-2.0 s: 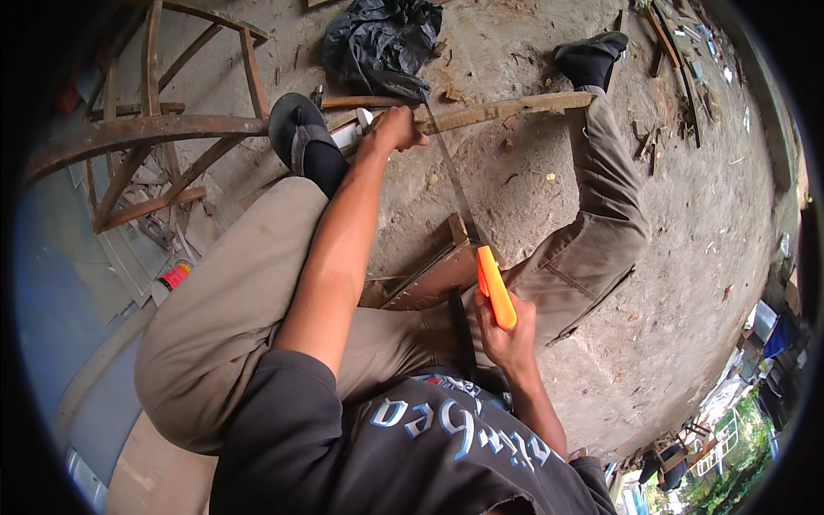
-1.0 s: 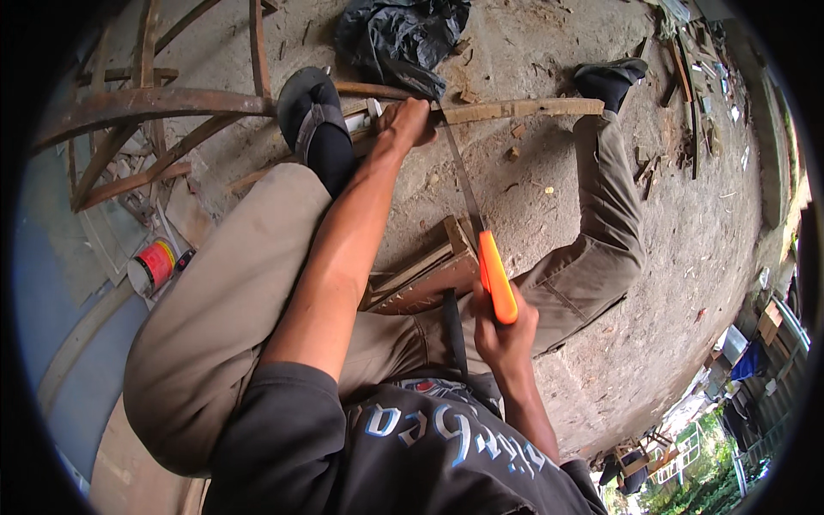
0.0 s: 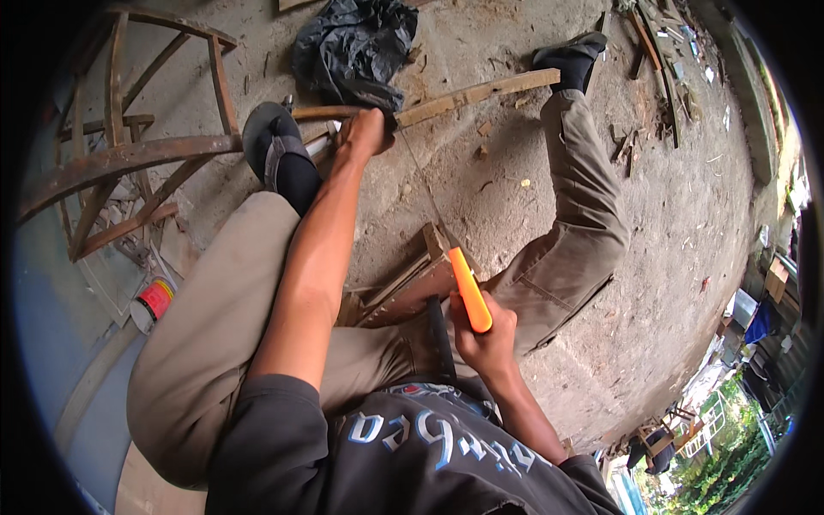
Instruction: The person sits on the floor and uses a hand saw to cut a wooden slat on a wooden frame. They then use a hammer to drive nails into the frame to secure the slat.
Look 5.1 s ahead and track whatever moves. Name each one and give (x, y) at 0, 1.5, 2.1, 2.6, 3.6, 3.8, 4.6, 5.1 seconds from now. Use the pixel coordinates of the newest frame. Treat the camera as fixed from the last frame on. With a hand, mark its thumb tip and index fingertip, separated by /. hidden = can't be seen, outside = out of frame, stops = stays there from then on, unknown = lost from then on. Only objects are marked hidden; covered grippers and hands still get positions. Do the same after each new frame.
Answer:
hand saw with orange handle: (447, 238) (439, 221) (456, 244) (455, 230) (441, 214) (503, 279) (465, 239) (464, 242)
short wooden slat: (474, 94) (470, 88) (468, 83) (471, 81) (469, 82) (468, 80) (465, 71) (469, 83)
left hand: (389, 140)/(385, 125) (389, 131)/(382, 121) (384, 132)/(377, 123) (384, 129)/(377, 120) (382, 128)/(379, 123) (385, 124)/(376, 116) stops
right hand: (453, 286)/(456, 274) (449, 272)/(453, 268) (458, 289)/(463, 283) (461, 279)/(464, 273) (448, 271)/(458, 269) (499, 330)/(506, 326) (478, 311)/(485, 313) (477, 324)/(485, 327)

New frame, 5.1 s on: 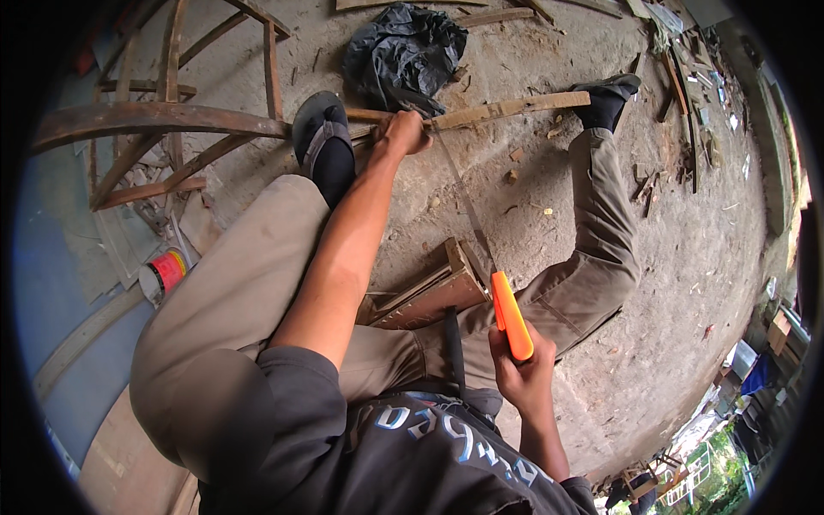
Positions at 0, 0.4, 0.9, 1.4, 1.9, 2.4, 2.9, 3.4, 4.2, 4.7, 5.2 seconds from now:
hand saw with orange handle: (489, 255) (497, 258) (483, 249) (477, 247) (454, 202) (459, 204) (482, 212) (545, 180) (513, 121) (519, 106) (514, 129)
short wooden slat: (506, 108) (509, 109) (508, 111) (503, 102) (504, 103) (502, 99) (493, 132) (492, 118) outside (471, 36) (581, 111)
left hand: (427, 139)/(419, 132) (426, 140)/(419, 131) (419, 139)/(414, 131) (413, 135)/(409, 128) (414, 133)/(414, 127) (416, 132)/(412, 126) (419, 136)/(413, 118) (447, 129)/(433, 110) outside/(448, 21) (399, 91)/(423, 138) (470, 126)/(457, 128)
right hand: (492, 334)/(499, 338) (502, 327)/(505, 326) (490, 286)/(489, 287) (486, 284)/(486, 286) (466, 255)/(469, 250) (470, 251)/(472, 255) (490, 252)/(491, 254) (535, 230)/(530, 236) (493, 179)/(509, 170) (499, 144)/(497, 138) (553, 142)/(560, 121)

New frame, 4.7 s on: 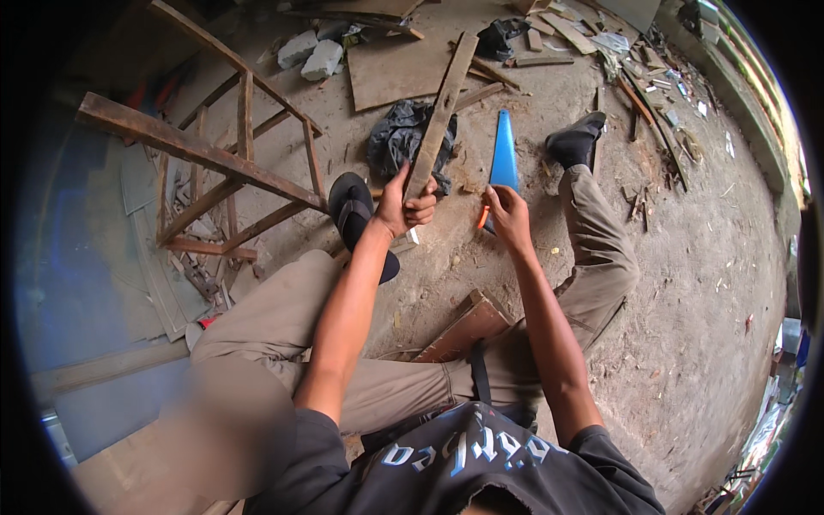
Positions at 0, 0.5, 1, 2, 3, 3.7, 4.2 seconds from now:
hand saw with orange handle: (502, 165) (503, 185) (503, 185) hidden hidden hidden hidden
short wooden slat: (442, 113) (530, 143) (478, 114) (352, 113) (333, 163) (285, 193) (291, 196)
wooden chair frame: (232, 161) (232, 161) (224, 185) (240, 180) (275, 172) (272, 188) (275, 194)
left hand: (404, 161)/(426, 190) (456, 177)/(451, 184) (298, 183)/(296, 189) (314, 168)/(315, 168) (229, 271)/(233, 271) (238, 214)/(251, 221) (245, 212)/(258, 215)
right hand: (485, 190)/(485, 189) (507, 165)/(516, 154) (458, 115)/(451, 125) (363, 138)/(369, 117) (314, 164)/(311, 158) (300, 190)/(290, 179) (302, 190)/(290, 178)

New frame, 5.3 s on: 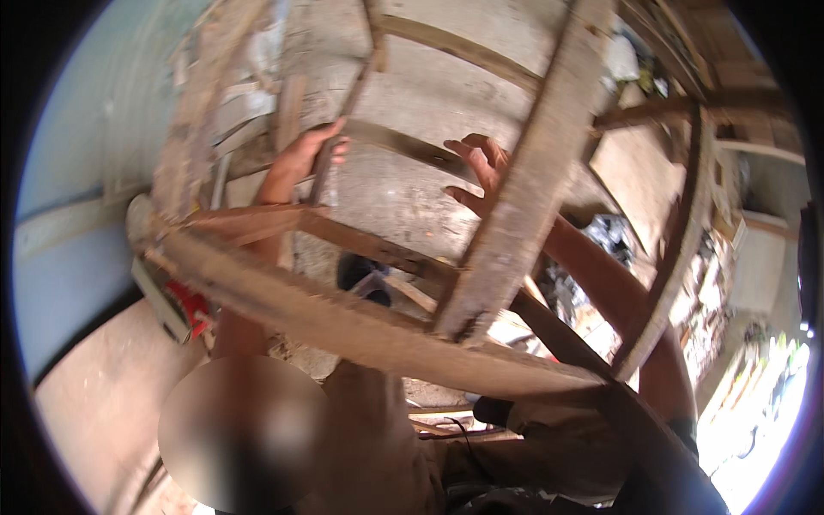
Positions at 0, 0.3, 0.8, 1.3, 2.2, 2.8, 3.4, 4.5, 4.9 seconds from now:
short wooden slat: (431, 154) (412, 141) (411, 150) (415, 121) (409, 128) (409, 132) (411, 135) (416, 157) (438, 169)
wooden chair frame: (438, 200) (428, 197) (434, 195) (443, 192) (435, 193) (441, 194) (439, 194) (453, 203) (454, 208)
right hand: (456, 186)/(453, 142) (394, 153)/(369, 127) (396, 160)/(365, 139) (406, 132)/(383, 108) (399, 143)/(401, 130) (394, 144)/(407, 124) (393, 151)/(406, 128) (411, 170)/(415, 137) (589, 187)/(584, 189)

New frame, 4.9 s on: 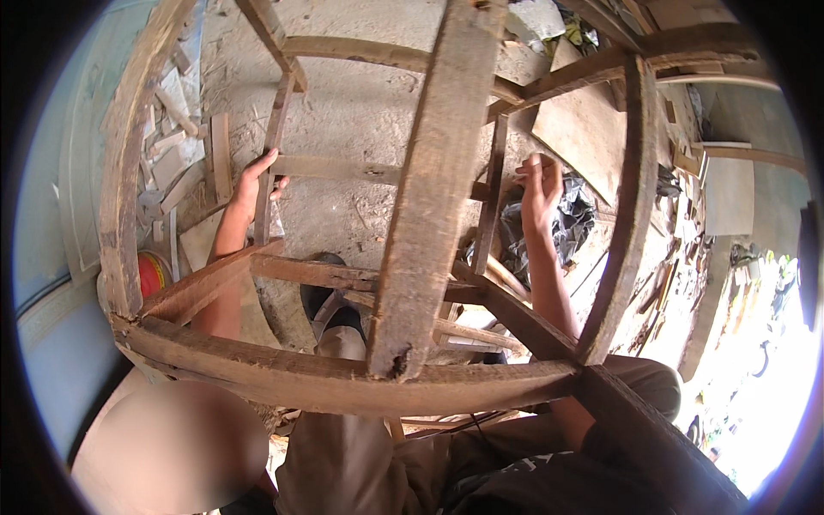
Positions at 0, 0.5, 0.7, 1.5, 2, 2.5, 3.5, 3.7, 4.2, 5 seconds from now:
wooden chair frame: (393, 212) (376, 210) (376, 214) (387, 218) (386, 216) (379, 207) (400, 215) (403, 213) (398, 217) (417, 217)
left hand: (274, 149)/(284, 158) (278, 151)/(283, 162) (280, 150)/(283, 165) (276, 167)/(283, 165) (281, 163)/(283, 165) (283, 163)/(287, 167) (290, 108)/(292, 129) (296, 126)/(282, 148) (281, 131)/(264, 156) (295, 110)/(284, 138)
right hand: (532, 157)/(529, 159) (478, 182)/(473, 189) (477, 179)/(477, 193) (477, 192)/(469, 186) (474, 193)/(470, 186) (478, 196)/(473, 190) (484, 168)/(496, 174) (471, 166)/(485, 175) (466, 157)/(480, 173) (493, 159)/(490, 172)

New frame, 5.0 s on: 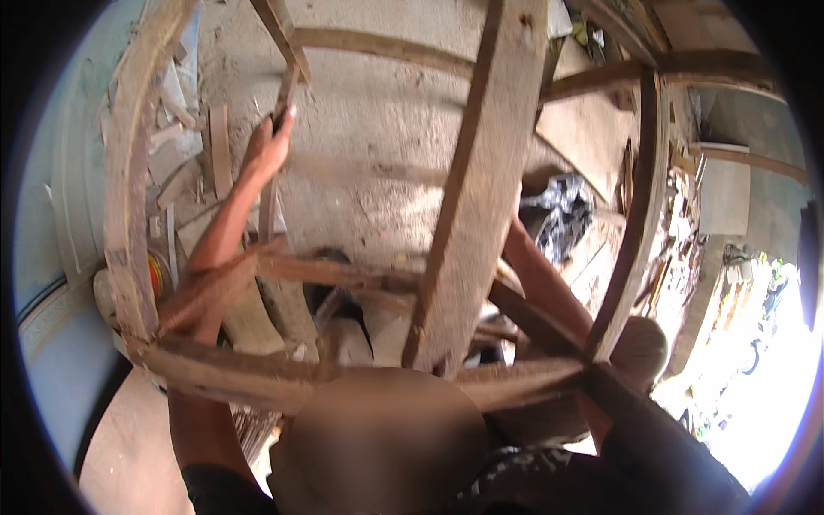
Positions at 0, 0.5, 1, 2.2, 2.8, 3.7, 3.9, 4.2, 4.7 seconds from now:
short wooden slat: (386, 171) (381, 166) (377, 160) (367, 57) (479, 148) hidden hidden hidden hidden
wooden chair frame: (418, 212) (398, 204) (403, 169) (223, 95) (350, 114) (554, 351) (607, 341) (578, 268) (509, 186)
left hand: (294, 106)/(282, 134) (257, 115)/(289, 139) (241, 144)/(272, 150) (203, 218)/(229, 180) (282, 242)/(286, 224) (625, 306)/(634, 262) (654, 295)/(663, 267) (641, 229)/(645, 186) (595, 111)/(525, 75)
right hand: (492, 154)/(489, 165) (503, 149)/(484, 164) (513, 166)/(494, 193) unknown

